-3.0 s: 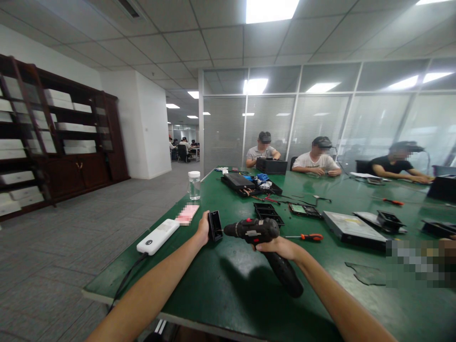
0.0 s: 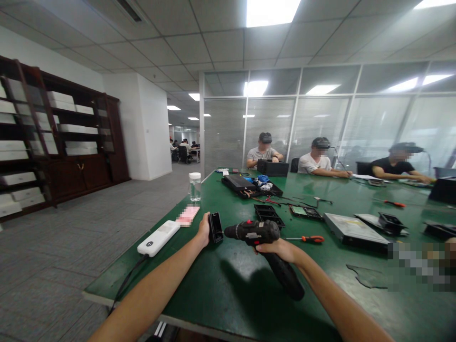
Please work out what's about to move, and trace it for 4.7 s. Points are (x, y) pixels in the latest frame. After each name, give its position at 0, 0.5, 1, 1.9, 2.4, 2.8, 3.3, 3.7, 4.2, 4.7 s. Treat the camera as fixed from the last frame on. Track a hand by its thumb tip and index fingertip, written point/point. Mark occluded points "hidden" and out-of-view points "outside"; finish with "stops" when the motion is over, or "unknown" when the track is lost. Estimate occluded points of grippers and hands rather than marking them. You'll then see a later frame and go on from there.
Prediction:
right hand: (259, 250)/(255, 250) (258, 250)/(255, 250) (259, 251)/(256, 250) (259, 250)/(256, 251) (259, 250)/(256, 252) (259, 250)/(256, 251) (260, 252)/(255, 253) (261, 260)/(254, 257) stops

